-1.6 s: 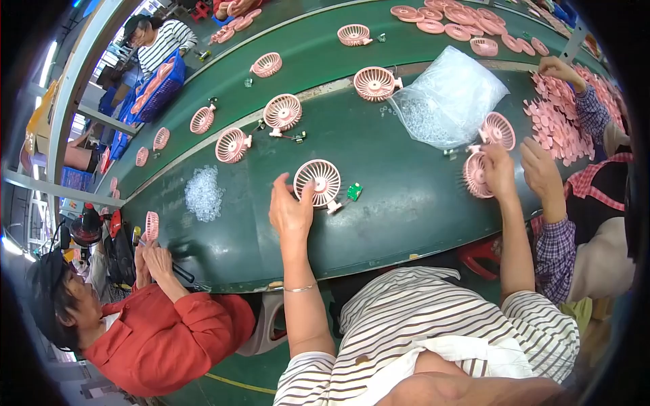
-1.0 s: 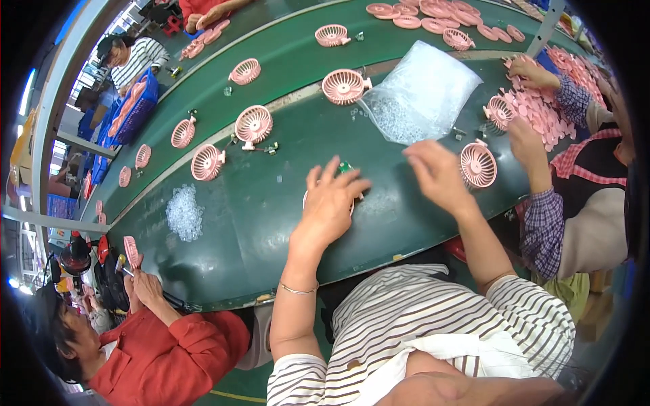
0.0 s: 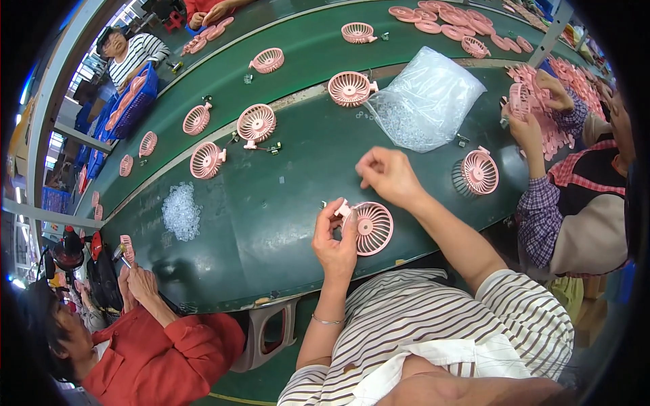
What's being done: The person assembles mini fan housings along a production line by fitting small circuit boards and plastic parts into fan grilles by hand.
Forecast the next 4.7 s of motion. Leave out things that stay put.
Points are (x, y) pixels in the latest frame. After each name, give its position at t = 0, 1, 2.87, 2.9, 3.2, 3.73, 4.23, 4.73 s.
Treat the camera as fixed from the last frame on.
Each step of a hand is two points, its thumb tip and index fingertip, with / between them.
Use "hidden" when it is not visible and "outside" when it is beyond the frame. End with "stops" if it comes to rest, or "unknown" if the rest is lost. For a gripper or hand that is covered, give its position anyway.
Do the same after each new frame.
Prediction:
pink fan grille with circuit board: (369, 228) (374, 223) (455, 198) (460, 193) (456, 180) (448, 157) stops
pink fan grille with circuit board: (349, 88) (349, 88) (349, 88) (349, 88) (344, 116) (345, 218) (365, 220) (372, 219)
left hand: (355, 213)/(341, 198) (357, 205)/(348, 202) (344, 193)/(343, 178) (330, 185)/(330, 172) (334, 136)/(335, 122) (351, 212)/(338, 205) (345, 203)/(334, 189) (358, 201)/(344, 192)
right hand: (359, 168)/(361, 170) (356, 187)/(351, 181) (452, 171)/(452, 171) (459, 168)/(460, 167) (420, 179)/(418, 173) (374, 116)/(374, 110) (360, 166)/(362, 166) (359, 180)/(357, 178)

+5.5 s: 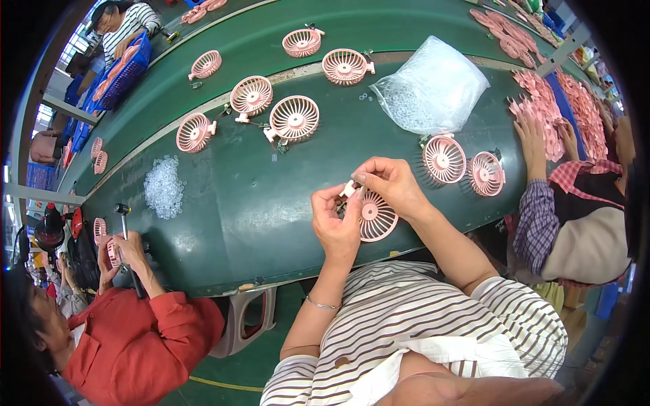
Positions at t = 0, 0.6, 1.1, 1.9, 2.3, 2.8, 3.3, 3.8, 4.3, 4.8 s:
pink fan grille with circuit board: (373, 214) (373, 216) (374, 216) (373, 213) (415, 190) (489, 164) (497, 170) stops
pink fan grille with circuit board: (344, 67) (344, 67) (344, 67) (344, 67) (344, 67) (348, 65) (358, 199) (359, 209) (376, 216) (380, 216)
left hand: (357, 193)/(342, 186) (359, 196)/(343, 187) (357, 197)/(347, 193) (353, 197)/(345, 182) (364, 172)/(360, 162) (358, 86)/(352, 78) (335, 189)/(320, 174) (342, 188)/(333, 174) (357, 217)/(341, 201) (359, 200)/(342, 195)
right hand: (358, 176)/(356, 178) (358, 177)/(354, 180) (358, 178)/(358, 181) (377, 196)/(368, 175) (424, 170)/(419, 164) (486, 153)/(486, 147) (371, 101)/(371, 97) (355, 166)/(358, 163) (365, 178)/(369, 177) (362, 181)/(364, 178)

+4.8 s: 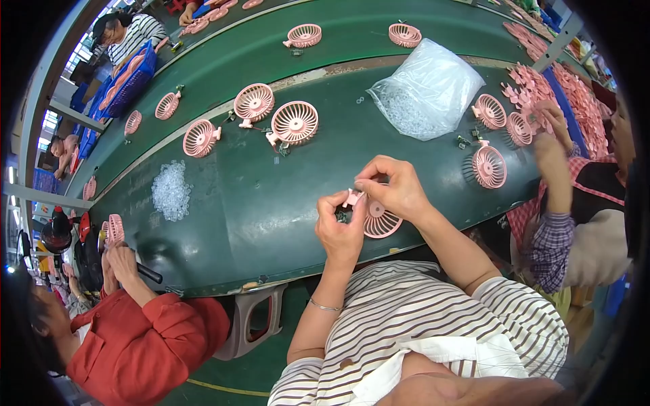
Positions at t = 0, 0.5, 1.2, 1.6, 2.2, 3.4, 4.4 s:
pink fan grille with circuit board: (379, 213) (384, 215) (389, 219) (389, 219) (380, 217) (467, 162) (467, 162)
pink fan grille with circuit board: (295, 123) (295, 123) (295, 123) (295, 123) (295, 123) (364, 211) (373, 220)
left hand: (359, 200)/(342, 195) (365, 207)/(353, 196) (369, 205)/(359, 199) (369, 205)/(360, 199) (363, 204)/(354, 187) (341, 193)/(330, 182) (355, 204)/(344, 195)
right hand: (361, 180)/(362, 178) (368, 186)/(370, 184) (372, 189)/(372, 187) (373, 188)/(372, 187) (375, 201)/(366, 183) (372, 116)/(368, 111) (365, 173)/(359, 169)

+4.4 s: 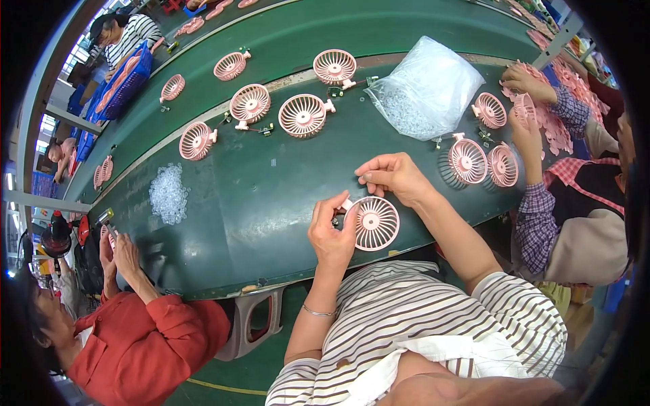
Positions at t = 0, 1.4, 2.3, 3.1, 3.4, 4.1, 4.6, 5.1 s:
pink fan grille with circuit board: (372, 223) (376, 226) (375, 228) (367, 232) (412, 199) (462, 161) stops
pink fan grille with circuit board: (303, 116) (303, 116) (303, 116) (303, 116) (303, 116) (332, 170) (344, 221) (349, 222)
left hand: (354, 206)/(342, 198) (360, 214)/(349, 199) (358, 213)/(348, 202) (351, 215)/(344, 200) (348, 193)/(337, 173) (318, 148)/(313, 130) (323, 216)/(308, 203) (329, 210)/(315, 201)
right hand: (364, 175)/(357, 171) (365, 190)/(363, 182) (368, 199)/(361, 190) (360, 214)/(356, 205) (416, 177)/(413, 174) (374, 125)/(371, 118) (369, 95)/(368, 91) (326, 191)/(326, 188)

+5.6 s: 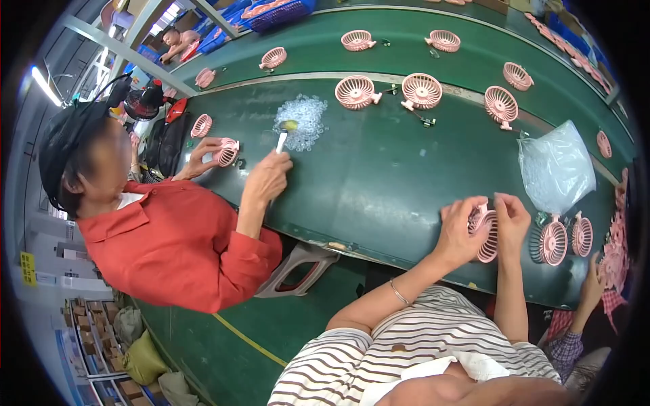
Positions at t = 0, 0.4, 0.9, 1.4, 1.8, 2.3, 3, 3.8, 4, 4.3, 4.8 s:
pink fan grille with circuit board: (485, 235) (477, 239) (477, 239) (479, 238) (481, 236) (477, 233) (541, 248) (564, 246) stops
pink fan grille with circuit board: (421, 90) (421, 90) (421, 90) (421, 90) (421, 90) (421, 90) (421, 90) (479, 224) (475, 229) (481, 234) (482, 237)
left hand: (481, 220)/(480, 200) (478, 219)/(477, 202) (468, 221)/(468, 203) (472, 220)/(466, 206) (470, 218)/(464, 205) (466, 214)/(465, 197) (413, 126)/(400, 119) (465, 206)/(472, 194) (468, 209)/(473, 200) (473, 216)/(478, 207) (474, 219)/(481, 206)
right hand: (497, 196)/(495, 195) (493, 194)/(491, 191) (481, 204)/(478, 201) (479, 203)/(475, 202) (479, 207)/(474, 200) (482, 217)/(483, 203) (546, 231)/(543, 223) (537, 176)/(539, 165) (527, 170)/(531, 156) (537, 156)/(538, 155) (489, 155)/(491, 152)

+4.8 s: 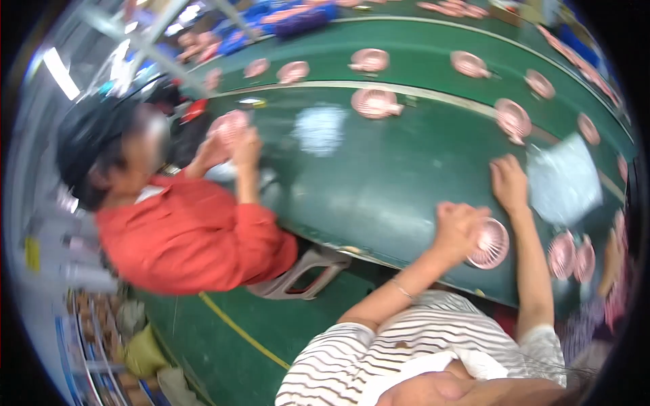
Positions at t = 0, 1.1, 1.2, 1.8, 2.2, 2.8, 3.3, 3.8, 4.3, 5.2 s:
pink fan grille with circuit board: (486, 244) (481, 250) (480, 247) (473, 243) (474, 245) (473, 251) (472, 250) (471, 249) (469, 251) (530, 258)
left hand: (479, 226)/(486, 214) (462, 230)/(463, 216) (467, 232)/(468, 217) (461, 227)/(460, 211) (463, 228)/(461, 209) (468, 224)/(468, 214) (468, 231)/(460, 217) (467, 231)/(460, 218) (465, 230)/(460, 217) (409, 180)/(408, 164)
right hand: (494, 166)/(496, 163) (522, 190)/(520, 188) (525, 196)/(526, 194) (516, 194)/(518, 192) (486, 209)/(483, 206) (478, 211)/(476, 210) (477, 212)/(473, 211) (476, 214)/(472, 212) (473, 217)/(463, 219) (530, 233)/(531, 234)

